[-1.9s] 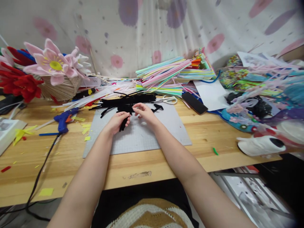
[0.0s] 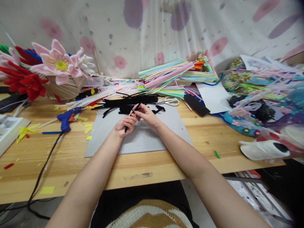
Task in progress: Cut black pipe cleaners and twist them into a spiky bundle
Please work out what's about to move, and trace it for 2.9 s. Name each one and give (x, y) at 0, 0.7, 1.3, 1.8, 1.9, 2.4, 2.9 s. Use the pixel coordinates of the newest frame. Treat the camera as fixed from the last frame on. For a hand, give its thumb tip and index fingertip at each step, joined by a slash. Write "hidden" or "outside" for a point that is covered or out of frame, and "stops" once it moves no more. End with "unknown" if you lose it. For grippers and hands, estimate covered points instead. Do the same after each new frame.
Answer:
right hand: (134, 112)/(134, 110) (136, 114)/(138, 113) (137, 113)/(137, 111) (137, 113)/(136, 112) (136, 113)/(136, 111) (136, 113)/(137, 113) (136, 111)/(140, 113)

